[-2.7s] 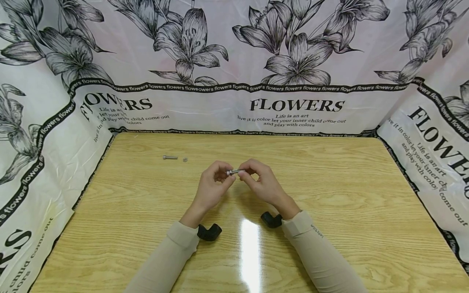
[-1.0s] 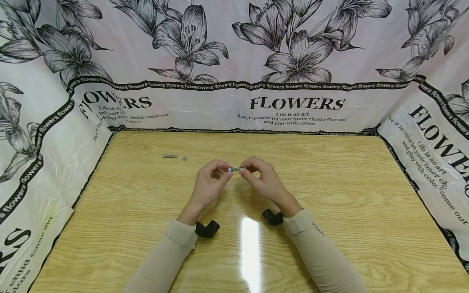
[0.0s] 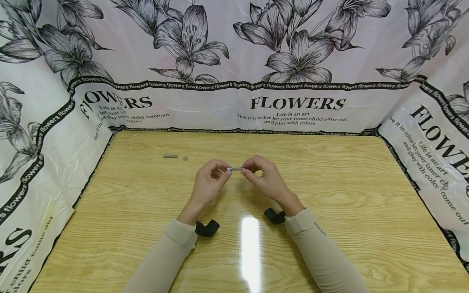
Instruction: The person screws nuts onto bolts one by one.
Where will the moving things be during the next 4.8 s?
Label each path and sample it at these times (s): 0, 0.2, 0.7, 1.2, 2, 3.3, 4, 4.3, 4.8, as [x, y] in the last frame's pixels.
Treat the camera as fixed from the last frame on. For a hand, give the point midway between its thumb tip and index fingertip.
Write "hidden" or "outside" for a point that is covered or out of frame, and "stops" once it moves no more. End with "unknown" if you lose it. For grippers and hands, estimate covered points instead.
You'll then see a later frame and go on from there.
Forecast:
silver bolt: [236, 169] [237, 169] [238, 166] [240, 162] stops
small silver nut: [229, 169] [230, 169] [232, 166] [233, 162] stops
left hand: [235, 170] [235, 171] [237, 167] [239, 163] [239, 160] [239, 161] [239, 160] [239, 160] [236, 164]
right hand: [246, 170] [246, 170] [248, 167] [249, 163] [250, 160] [251, 162] stops

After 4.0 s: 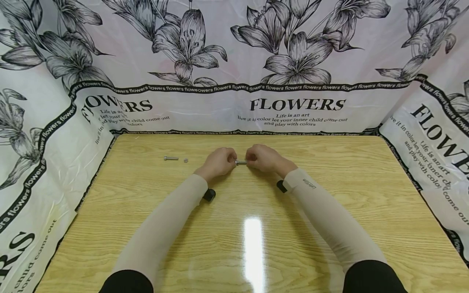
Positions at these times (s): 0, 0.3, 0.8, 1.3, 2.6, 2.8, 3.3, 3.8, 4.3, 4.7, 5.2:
left hand: [239, 161] [239, 161] [236, 166] [234, 173] [205, 173] [199, 173] [187, 170] [178, 166] [170, 162] [171, 159] [170, 158]
right hand: [250, 163] [252, 162] [252, 166] [249, 172] [229, 170] [225, 169] [216, 167] [208, 165] [199, 162] [195, 162] [193, 160]

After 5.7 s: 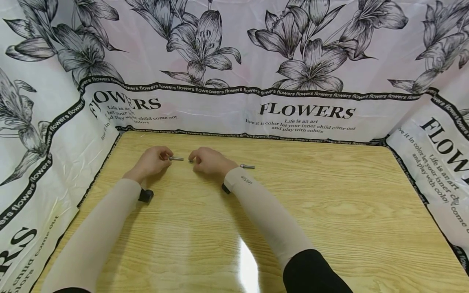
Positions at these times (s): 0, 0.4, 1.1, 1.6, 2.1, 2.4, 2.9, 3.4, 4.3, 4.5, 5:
silver bolt: [177, 159] [177, 159] [176, 160] [176, 161] [181, 163] [187, 165] [195, 167] [203, 168] [220, 172] [224, 172] [234, 172]
small silver nut: [191, 161] hidden hidden hidden hidden hidden hidden [218, 168] [235, 171] [240, 171] [248, 171]
left hand: [176, 159] [176, 159] [175, 160] [176, 161] [180, 163] [185, 164] [193, 167] [200, 169] [217, 171] [221, 172] [230, 173]
right hand: [196, 164] [197, 166] [199, 167] [200, 166] [202, 167] [204, 167] [215, 168] [222, 167] [239, 170] [243, 170] [250, 170]

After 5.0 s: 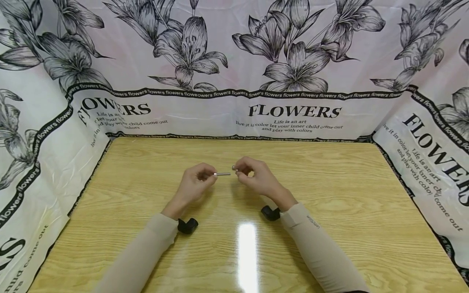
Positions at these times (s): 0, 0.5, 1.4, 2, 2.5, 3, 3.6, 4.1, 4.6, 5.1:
silver bolt: [223, 174] [230, 174] [237, 172] stops
small silver nut: [237, 173] [242, 174] [246, 172] stops
left hand: [220, 175] [228, 174] [234, 173] stops
right hand: [240, 171] [245, 173] [250, 172] [251, 173] [252, 173] [251, 173] [249, 172] [248, 173] stops

